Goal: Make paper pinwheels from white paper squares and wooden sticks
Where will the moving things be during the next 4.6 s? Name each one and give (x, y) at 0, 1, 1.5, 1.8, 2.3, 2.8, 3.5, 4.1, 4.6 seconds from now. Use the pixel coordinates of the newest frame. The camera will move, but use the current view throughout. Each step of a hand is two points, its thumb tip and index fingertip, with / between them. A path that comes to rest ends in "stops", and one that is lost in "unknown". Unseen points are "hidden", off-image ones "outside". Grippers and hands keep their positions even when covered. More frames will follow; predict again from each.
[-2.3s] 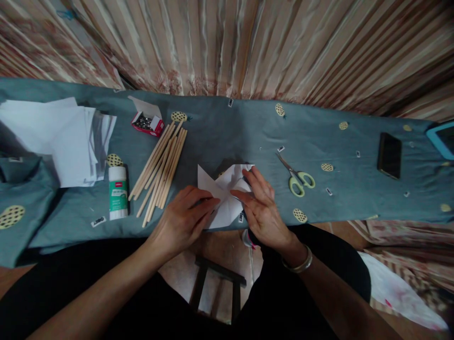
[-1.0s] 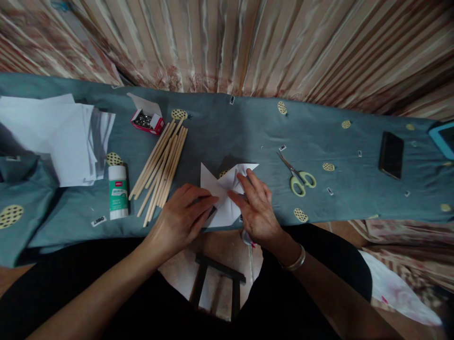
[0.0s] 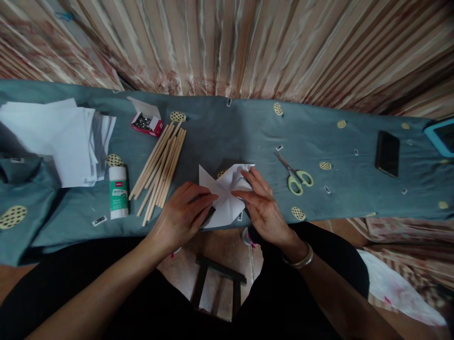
white paper pinwheel: (226, 195) (227, 194) (227, 197) (226, 198) (226, 199) (230, 199) (228, 200) (236, 188) (244, 180)
left hand: (209, 204)/(219, 199) (208, 204)/(218, 199) (208, 206)/(217, 200) (209, 206)/(217, 200) (211, 206)/(220, 200) (204, 202)/(213, 196) (203, 207)/(203, 197) (198, 200)/(194, 188) (211, 193)/(213, 179)
right hand: (246, 201)/(230, 195) (248, 202)/(231, 193) (250, 202)/(235, 198) (246, 208)/(232, 205) (245, 208)/(231, 204) (258, 193)/(250, 177) (246, 191)/(248, 176) (253, 184)/(261, 166) (265, 176)/(267, 160)

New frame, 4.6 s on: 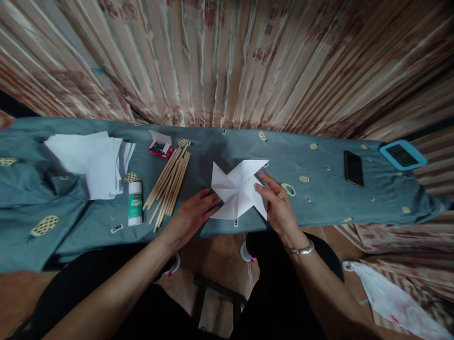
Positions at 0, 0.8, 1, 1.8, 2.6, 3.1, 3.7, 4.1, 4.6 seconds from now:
white paper pinwheel: (239, 191) (227, 199) (222, 195) (224, 195) (220, 199) (215, 213) (217, 212) (212, 214) (218, 212)
left hand: (214, 199)/(215, 191) (227, 203)/(224, 200) (224, 198)/(218, 196) (225, 196)/(219, 192) (223, 205)/(223, 199) (224, 201)/(223, 200) (223, 206)/(220, 205) stops
right hand: (254, 186)/(256, 175) (236, 201)/(242, 180) (236, 196)/(240, 178) (265, 173)/(266, 174) (222, 184)/(223, 189) (194, 194)/(195, 195) (166, 165)/(161, 167) (160, 152)/(161, 155) (160, 158)/(161, 159)

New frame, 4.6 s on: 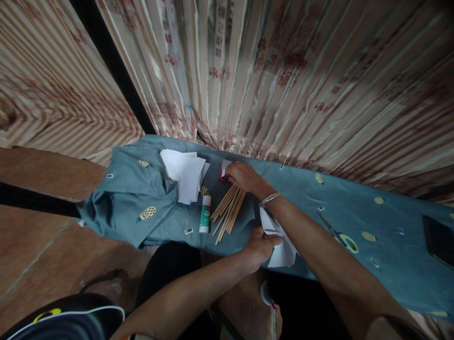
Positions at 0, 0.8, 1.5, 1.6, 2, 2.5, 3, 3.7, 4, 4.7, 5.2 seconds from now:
white paper pinwheel: (279, 242) (279, 241) (280, 230) (279, 228) (288, 228) (290, 229) stops
small metal thumbtack: hidden hidden (268, 186) (299, 215) (316, 237) (313, 241) (306, 239) (294, 237) stops
left hand: (284, 240)/(280, 237) (284, 239)/(282, 235) (283, 234)/(282, 232) (284, 231)/(281, 227) (292, 231)/(284, 225) (296, 234)/(287, 227) (295, 235)/(287, 228) (295, 237)/(287, 231) stops
right hand: (230, 177)/(228, 178) (231, 174)/(226, 174) (270, 183)/(274, 180) (301, 212)/(304, 206) (317, 244)/(322, 236) (317, 246)/(315, 244) (312, 246)/(305, 244) (300, 240)/(297, 241) (300, 240)/(296, 241) (295, 239)/(295, 241) (296, 239)/(293, 240)

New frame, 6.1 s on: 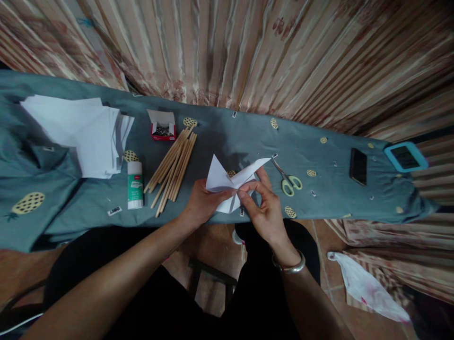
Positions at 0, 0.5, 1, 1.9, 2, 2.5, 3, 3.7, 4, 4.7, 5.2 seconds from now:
white paper pinwheel: (234, 188) (234, 188) (234, 189) (234, 189) (233, 188) (224, 179) (224, 179) (225, 182) (226, 183) (231, 185) (233, 187)
small metal thumbtack: (237, 191) (236, 192) (236, 193) (236, 192) (241, 189) hidden hidden hidden hidden (246, 193) (236, 192)
left hand: (237, 192)/(232, 189) (237, 193)/(233, 186) (238, 194)/(233, 189) (237, 195)/(232, 188) (237, 192)/(230, 185) (227, 182)/(219, 177) (226, 183)/(219, 179) (228, 185)/(221, 180) (229, 187)/(223, 182) (233, 189)/(228, 185) (236, 192)/(233, 187)
right hand: (240, 193)/(240, 195) (240, 194)/(238, 195) (239, 194)/(237, 196) (241, 194)/(239, 196) (246, 192)/(245, 194) (260, 196)/(260, 199) (267, 193)/(264, 193) (265, 191)/(257, 190) (261, 195)/(255, 194) (252, 195)/(248, 195) (242, 193)/(239, 194)

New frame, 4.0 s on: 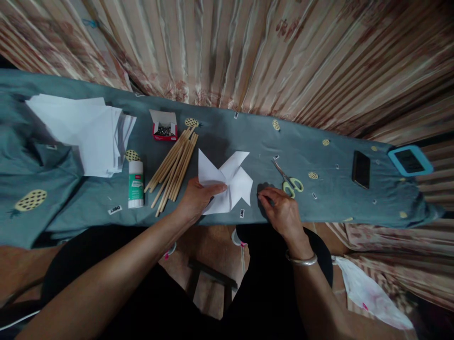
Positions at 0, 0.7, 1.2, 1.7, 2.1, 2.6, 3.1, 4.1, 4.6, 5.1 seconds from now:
small metal thumbtack: hidden (246, 195) (236, 193) (236, 192) (236, 191) (235, 190) (235, 189) (235, 187) hidden hidden
left hand: (229, 188)/(224, 183) (233, 190)/(229, 186) (237, 194)/(233, 188) (236, 194)/(233, 187) (236, 195)/(233, 189) (236, 192)/(232, 188) stops
right hand: (262, 196)/(256, 196) (252, 196)/(248, 197) (243, 195)/(239, 195) (242, 194)/(239, 195) (241, 193)/(239, 193) (240, 192)/(243, 189) (237, 192)/(264, 165) (237, 190)/(269, 161) (237, 190)/(267, 162) (238, 190)/(260, 164)

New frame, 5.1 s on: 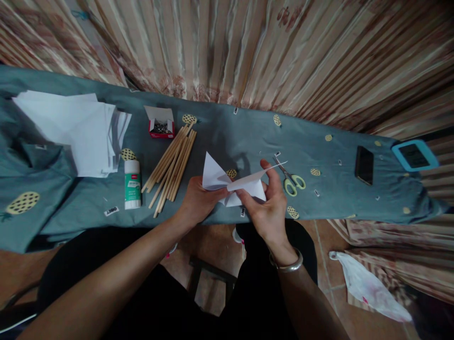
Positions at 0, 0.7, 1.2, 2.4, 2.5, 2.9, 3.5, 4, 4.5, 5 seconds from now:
white paper pinwheel: (233, 187) (233, 188) (236, 186) (236, 194) (238, 192) (253, 188) (252, 192) (257, 205) (283, 241) (285, 239)
small metal thumbtack: hidden hidden (236, 186) (236, 194) (238, 192) (254, 189) (253, 193) (258, 207) hidden hidden
wooden stick: hidden hidden hidden hidden hidden hidden (163, 171) (186, 183) (235, 214) (239, 216)
left hand: (235, 190)/(231, 185) (233, 189)/(230, 186) (233, 189)/(228, 184) (237, 197)/(232, 192) (239, 200)/(233, 189) (184, 158)/(186, 153) (173, 159)/(176, 158) (195, 172)/(199, 167) (252, 214)/(252, 214) (253, 216)/(252, 214)
right hand: (237, 189)/(261, 162) (237, 189)/(256, 163) (240, 192)/(253, 166) (237, 195)/(237, 190) (239, 194)/(239, 189) (256, 190)/(255, 188) (254, 194)/(253, 190) (260, 208)/(259, 205) (288, 242)/(285, 231) (285, 231)/(288, 228)

